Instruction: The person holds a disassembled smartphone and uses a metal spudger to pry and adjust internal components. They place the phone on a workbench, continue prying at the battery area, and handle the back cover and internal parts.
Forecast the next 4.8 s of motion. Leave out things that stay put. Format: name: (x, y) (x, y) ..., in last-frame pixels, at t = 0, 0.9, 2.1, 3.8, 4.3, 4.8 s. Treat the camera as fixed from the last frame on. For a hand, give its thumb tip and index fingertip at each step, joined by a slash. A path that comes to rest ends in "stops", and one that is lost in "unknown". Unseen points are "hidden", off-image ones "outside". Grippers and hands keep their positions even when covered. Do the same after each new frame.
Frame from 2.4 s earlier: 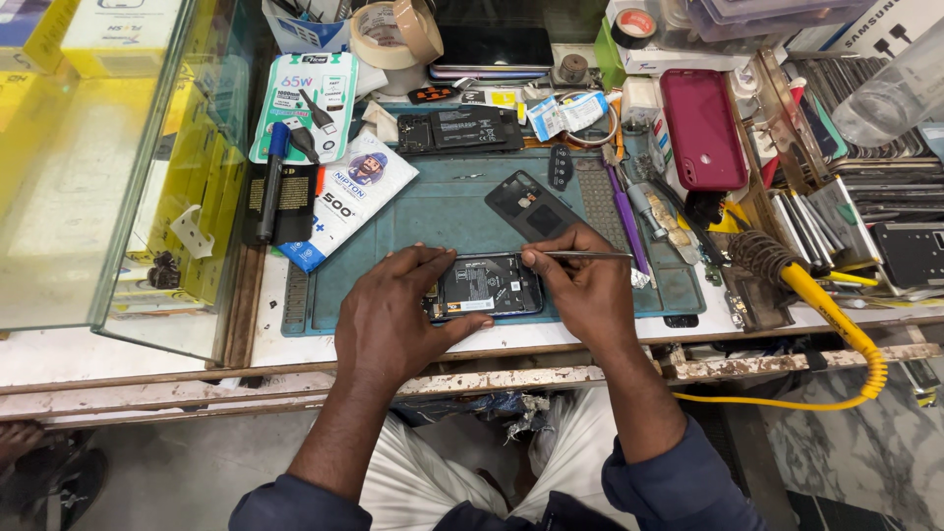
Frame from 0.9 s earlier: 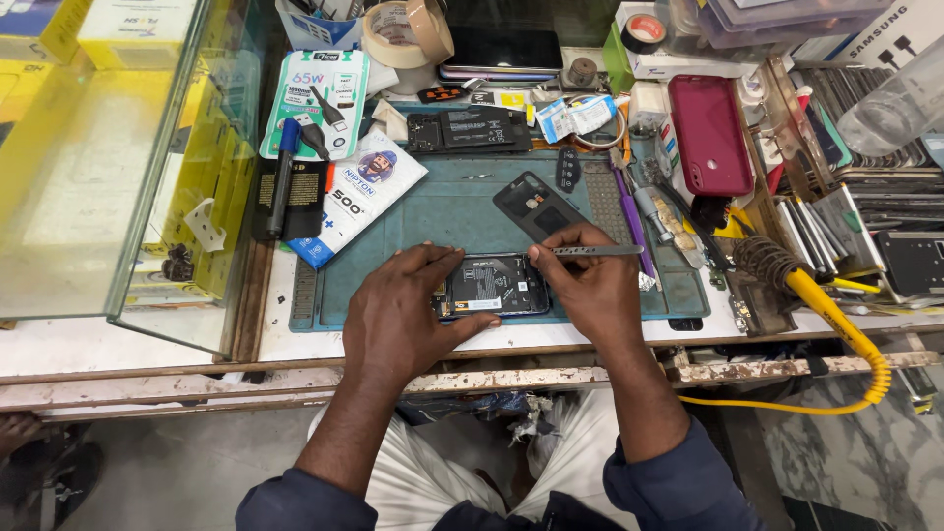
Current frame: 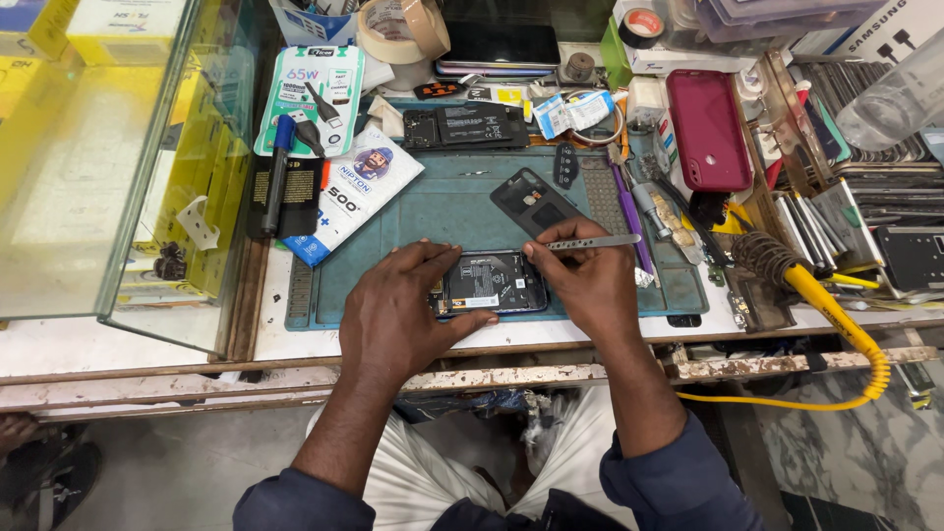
opened smartphone with exposed battery: (482, 285) (484, 284) (470, 302) (470, 302) (470, 302) (477, 309)
metal tweezers: (584, 243) (588, 243) (582, 414) (621, 261) (619, 256) (617, 251)
left hand: (492, 322)/(451, 254) (493, 324)/(452, 255) (445, 466)/(425, 475) unknown
right hand: (529, 248)/(542, 244) (536, 245)/(545, 241) (547, 414)/(551, 404) (615, 267)/(624, 243) (595, 278)/(604, 254) (616, 258)/(623, 239)

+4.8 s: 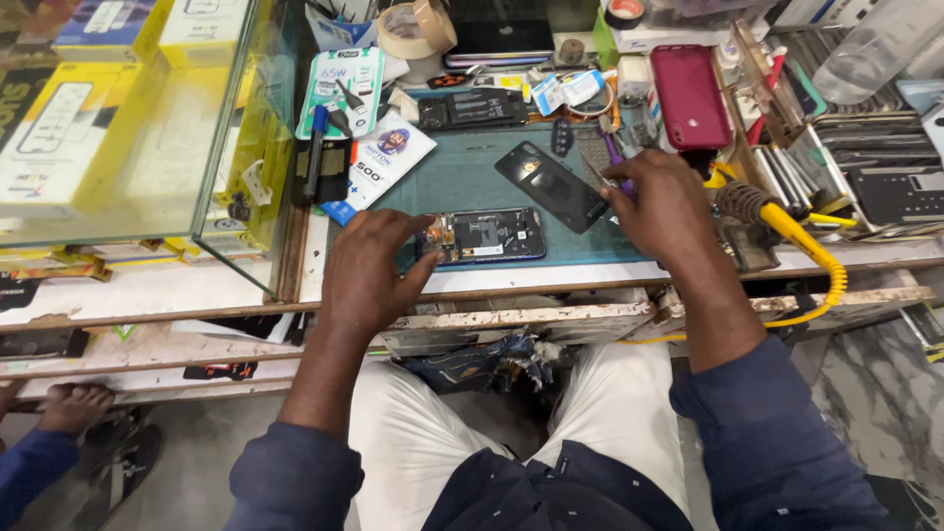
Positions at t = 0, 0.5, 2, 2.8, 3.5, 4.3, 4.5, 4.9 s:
opened smartphone with exposed battery: (481, 236) (477, 231) (475, 225) (475, 194) (472, 200) (470, 205) stops
left hand: (437, 258)/(428, 220) (457, 262)/(437, 196) (460, 257)/(429, 181) (413, 213)/(378, 153) (444, 231)/(443, 232) (430, 216)/(444, 230) (433, 219)/(446, 230) (437, 223)/(449, 236)
right hand: (604, 193)/(610, 176) (581, 165)/(582, 158) (494, 262)/(479, 201) (483, 233)/(475, 163) (471, 240)/(486, 159) (464, 243)/(486, 160) (469, 241)/(488, 161) (474, 242)/(488, 162)

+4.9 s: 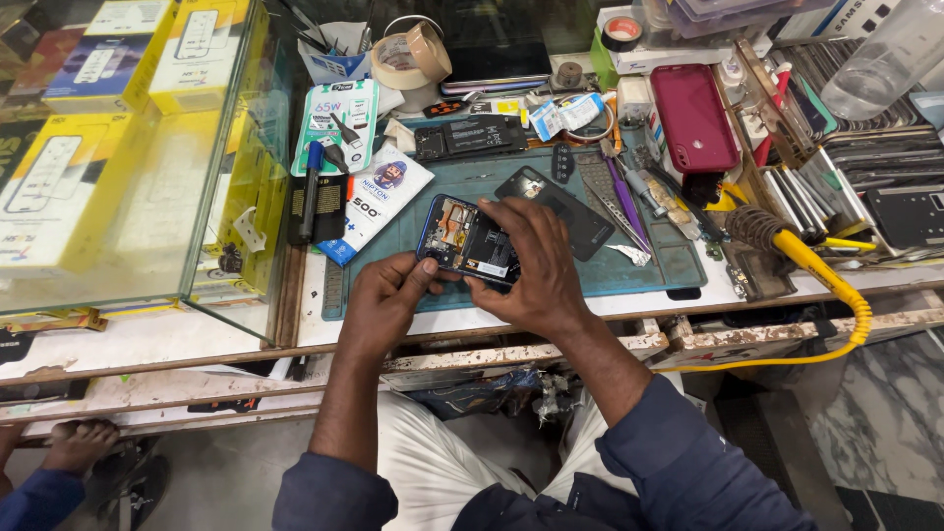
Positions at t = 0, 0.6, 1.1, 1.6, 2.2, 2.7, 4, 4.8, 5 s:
opened smartphone with exposed battery: (474, 243) (472, 244) (473, 245) (472, 245) (471, 245) (478, 244) (476, 260) (482, 262) (483, 263)
left hand: (437, 262)/(450, 272) (434, 263)/(447, 274) (436, 265)/(450, 273) (436, 264)/(445, 266) (434, 265)/(446, 267) (430, 266)/(437, 251) (421, 265)/(417, 245) (433, 269)/(420, 238) (435, 269)/(420, 238)
right hand: (476, 280)/(486, 202) (470, 283)/(485, 205) (472, 282)/(484, 207) (470, 282)/(484, 209) (468, 284)/(484, 210) (477, 287)/(489, 201) (477, 304)/(471, 209) (510, 282)/(517, 239) (511, 280)/(518, 239)

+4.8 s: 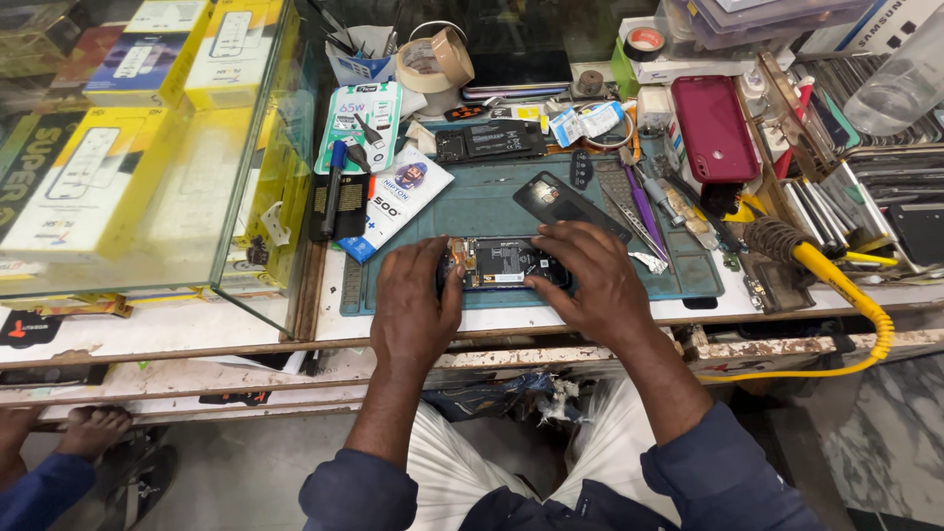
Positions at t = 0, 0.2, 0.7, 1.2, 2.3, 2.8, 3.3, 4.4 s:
left hand: (455, 268)/(443, 236) (457, 268)/(443, 236) (464, 272)/(444, 236) (468, 271)/(444, 238) (467, 269)/(443, 234) (453, 269)/(442, 233) (477, 296)/(445, 218) (485, 291)/(437, 223)
right hand: (529, 283)/(538, 240) (530, 281)/(539, 241) (531, 279)/(542, 245) (534, 272)/(544, 245) (539, 269)/(547, 248) (567, 264)/(552, 248) (547, 266)/(541, 232) (557, 268)/(544, 234)

